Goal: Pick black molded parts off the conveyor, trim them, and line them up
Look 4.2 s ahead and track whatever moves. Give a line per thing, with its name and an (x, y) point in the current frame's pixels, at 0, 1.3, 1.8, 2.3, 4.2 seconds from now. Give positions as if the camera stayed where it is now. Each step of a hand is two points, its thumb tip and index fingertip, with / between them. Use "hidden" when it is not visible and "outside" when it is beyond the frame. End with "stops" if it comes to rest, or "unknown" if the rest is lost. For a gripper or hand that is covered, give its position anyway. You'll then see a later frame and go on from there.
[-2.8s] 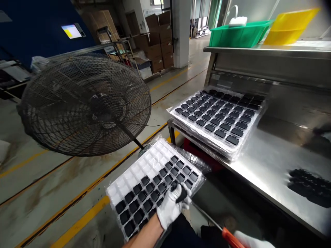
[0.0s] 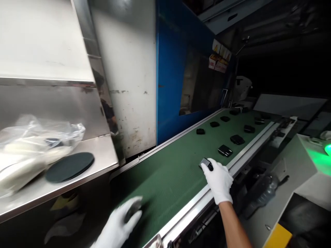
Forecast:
black molded part: (225, 150) outside hidden hidden hidden
right hand: (205, 163)/(209, 160) outside outside outside unknown

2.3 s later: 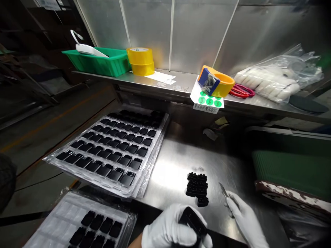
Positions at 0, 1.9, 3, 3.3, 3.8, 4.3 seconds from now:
slim metal utility knife: (226, 194) (231, 227) (227, 189) stops
black molded part: (192, 223) (204, 217) (192, 200) stops
left hand: (197, 240)/(205, 236) (223, 237)/(212, 221) (190, 196)/(190, 204) (191, 210)/(184, 179) unknown
right hand: (228, 200)/(223, 198) (215, 224)/(208, 213) (207, 211)/(212, 195) (201, 208)/(209, 186) (215, 210)/(216, 191) outside

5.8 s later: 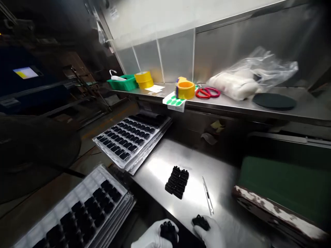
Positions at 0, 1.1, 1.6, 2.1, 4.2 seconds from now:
slim metal utility knife: (207, 195) (182, 191) (157, 205) (160, 198) (204, 204)
black molded part: (169, 232) (131, 210) (138, 207) (142, 200) (164, 190)
black molded part: (201, 223) (178, 201) stops
left hand: outside/(176, 235) (126, 230)/(135, 215) (134, 233)/(138, 221) (140, 224)/(143, 213) unknown
right hand: (197, 222)/(196, 217) (183, 192)/(184, 186) (161, 204)/(155, 200) (162, 205)/(160, 184) (183, 212)/(191, 198)

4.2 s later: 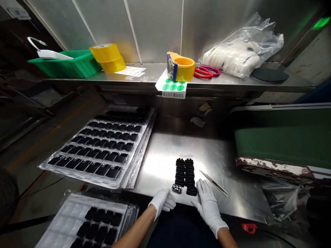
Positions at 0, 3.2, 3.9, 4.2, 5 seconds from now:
slim metal utility knife: (214, 183) (214, 183) (214, 183) (209, 179) (206, 215)
black molded part: hidden (203, 204) (152, 198) (148, 210) (178, 229)

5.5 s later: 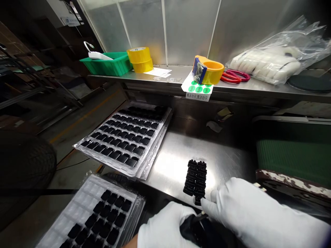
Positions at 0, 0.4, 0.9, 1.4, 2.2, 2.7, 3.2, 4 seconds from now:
slim metal utility knife: (222, 207) (227, 197) (218, 211) (221, 219) (214, 220) (221, 198) (224, 190) (224, 190)
black molded part: (197, 229) (190, 222) (187, 201) (188, 208) (189, 209) (180, 193) (185, 196) (188, 191)
left hand: outside/(194, 232) (194, 240)/(194, 223) (202, 222)/(201, 208) (204, 239)/(201, 211) (208, 244)/(199, 218) (187, 197)/(183, 193) (186, 189)/(192, 201) (188, 182)/(193, 195)
right hand: (234, 208)/(219, 217) (232, 202)/(233, 215) (201, 210)/(201, 185) (218, 220)/(208, 194) (202, 219)/(197, 200) (216, 195)/(214, 200) (210, 203)/(212, 189) (198, 202)/(205, 184)

